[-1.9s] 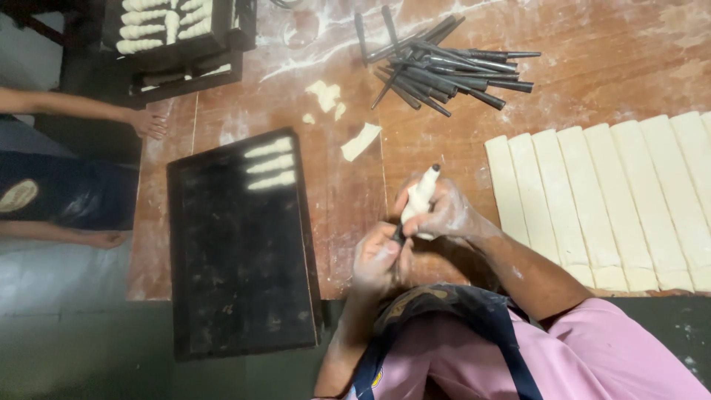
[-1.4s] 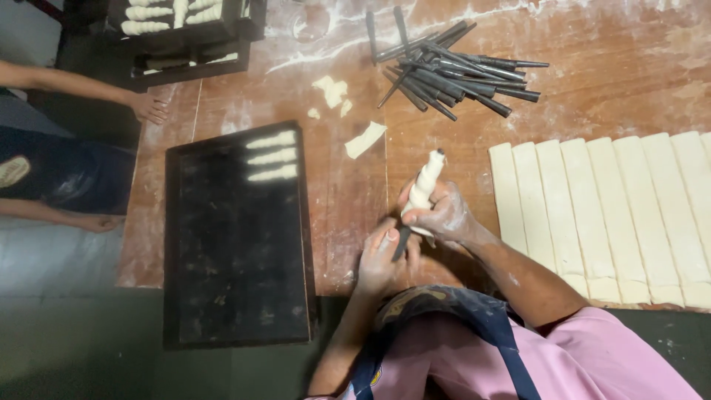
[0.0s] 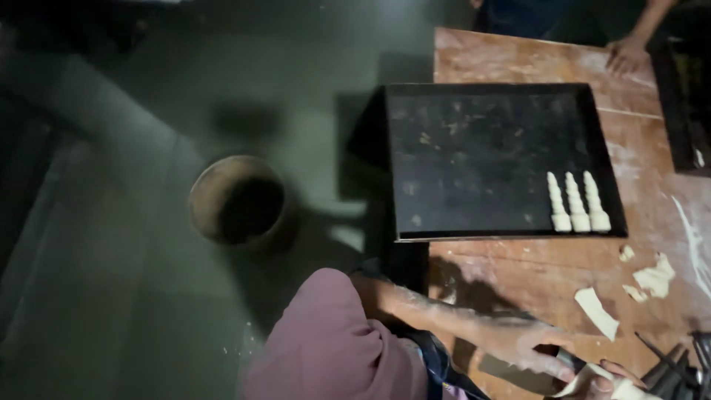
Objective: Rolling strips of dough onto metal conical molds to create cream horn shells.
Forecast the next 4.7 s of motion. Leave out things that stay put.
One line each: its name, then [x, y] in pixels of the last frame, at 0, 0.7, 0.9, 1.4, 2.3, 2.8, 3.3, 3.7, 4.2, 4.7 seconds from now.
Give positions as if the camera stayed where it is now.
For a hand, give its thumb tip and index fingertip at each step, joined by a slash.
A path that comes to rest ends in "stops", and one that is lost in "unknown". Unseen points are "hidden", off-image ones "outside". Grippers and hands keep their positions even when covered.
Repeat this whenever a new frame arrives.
dough-wrapped metal cone mold: [605, 383] [609, 341] [608, 350] [605, 356] [635, 368] [650, 379] [634, 390] [591, 360] [562, 312] [573, 297]
left hand: [570, 373]/[571, 370] [558, 324]/[541, 344] [543, 344]/[554, 319] [548, 344]/[562, 320] [529, 353]/[542, 335] [544, 358]/[549, 339] [531, 332]/[523, 342] [512, 312]/[497, 325] [500, 337]/[515, 330] [508, 324]/[520, 316]

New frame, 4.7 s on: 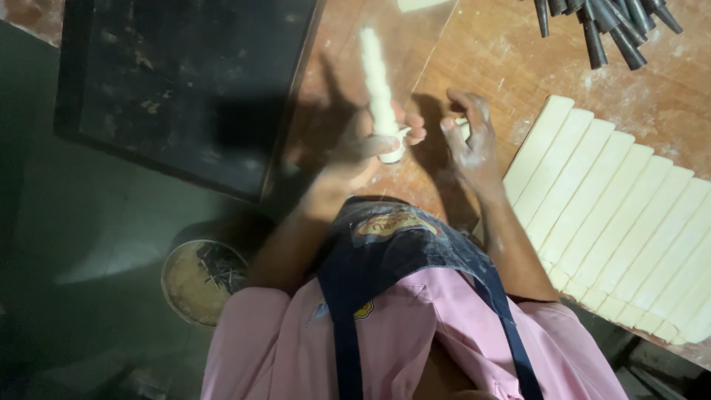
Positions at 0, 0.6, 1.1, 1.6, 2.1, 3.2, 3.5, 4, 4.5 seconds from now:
dough-wrapped metal cone mold: [379, 97] [386, 105] [366, 97] [289, 76] [290, 63] outside stops
metal cone mold: hidden hidden hidden hidden hidden hidden [561, 16] [497, 63] [396, 113]
small dough scrap: [462, 128] [483, 143] [483, 143] [483, 143] [483, 143] [483, 143] [483, 143] [483, 143] [467, 108]
left hand: [396, 143]/[401, 117] [400, 158]/[415, 123] [351, 117]/[342, 73] [258, 75]/[243, 60] [255, 63]/[249, 48] [313, 70]/[309, 45] [379, 93]/[380, 68] [430, 127]/[445, 69] [391, 117]/[388, 111]
right hand: [446, 124]/[453, 98] [443, 133]/[429, 108] [426, 138]/[428, 122] [352, 96]/[357, 81] [357, 81]/[354, 69] [522, 62]/[526, 65] [542, 42]/[538, 43] [503, 108]/[501, 105] [455, 115]/[473, 112]

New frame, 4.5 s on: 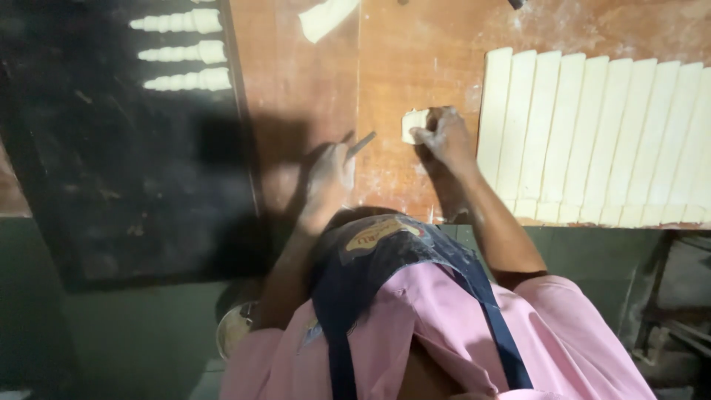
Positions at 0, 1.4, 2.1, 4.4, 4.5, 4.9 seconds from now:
metal cone mold: [355, 150] [412, 149] [403, 144] [281, 155] [287, 156] [320, 163]
long dough strip: [492, 122] [515, 138] [468, 89] [488, 139] [486, 141] [511, 130]
small dough scrap: [416, 126] outside stops
left hand: [352, 157]/[347, 151] [430, 164]/[440, 139] [425, 158]/[428, 158] [307, 158]/[292, 147] [305, 161]/[297, 146] [345, 162]/[338, 150]
right hand: [413, 127]/[429, 117] [525, 125]/[536, 113] unknown

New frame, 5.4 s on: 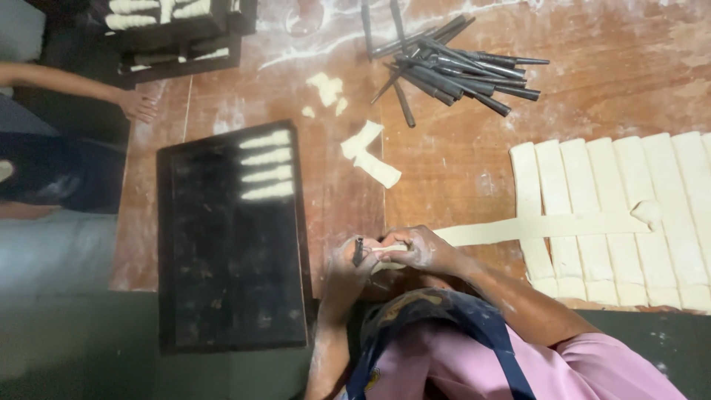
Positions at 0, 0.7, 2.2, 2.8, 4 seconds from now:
metal cone mold: [358, 251] [357, 252] [390, 253] [408, 265] [420, 232]
long dough strip: [511, 230] [514, 232] [496, 258] [510, 251] [506, 259]
left hand: [378, 253]/[379, 253] [377, 254]/[377, 254] [378, 250]/[390, 262] [405, 265]/[412, 272] [409, 258]/[410, 256]
right hand: [382, 258]/[382, 252] [385, 267]/[384, 257] [392, 254]/[384, 242] [411, 249]/[408, 232] [410, 247]/[414, 229]

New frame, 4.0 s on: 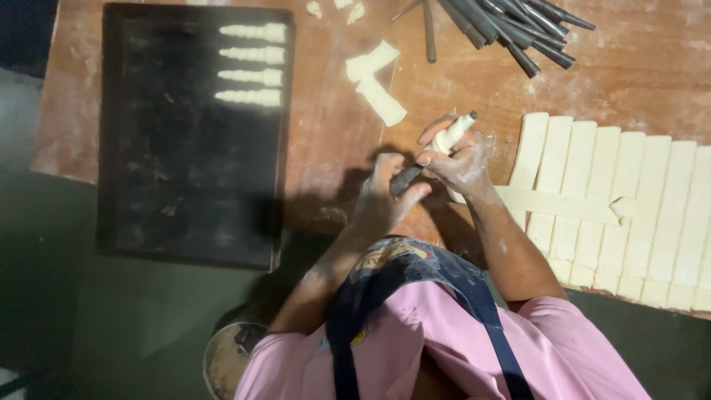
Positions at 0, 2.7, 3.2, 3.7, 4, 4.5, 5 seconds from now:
metal cone mold: [433, 153] hidden hidden hidden [385, 148] [353, 160] [358, 156]
long dough strip: [522, 200] hidden hidden hidden [386, 151] [352, 173] [355, 164]

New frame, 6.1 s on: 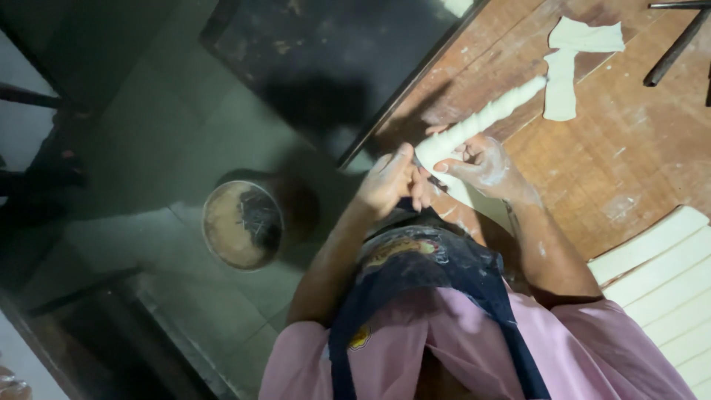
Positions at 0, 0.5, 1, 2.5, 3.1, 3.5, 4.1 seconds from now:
metal cone mold: [480, 120] [430, 120] [403, 121] [451, 108] [356, 44] [352, 21] outside
long dough strip: [472, 127] [430, 131] [402, 127] [451, 108] [356, 44] [352, 21] outside
left hand: [406, 147]/[423, 171] [415, 164]/[422, 143] [407, 172]/[408, 150] [402, 141]/[392, 89] [357, 41]/[347, 31] [364, 33]/[361, 24] [337, 48]/[332, 18]
right hand: [438, 168]/[433, 134] [422, 178]/[431, 157] [452, 156]/[452, 154] [451, 165]/[458, 154] [430, 100]/[438, 87] [441, 89]/[451, 78] [520, 68]/[526, 49]

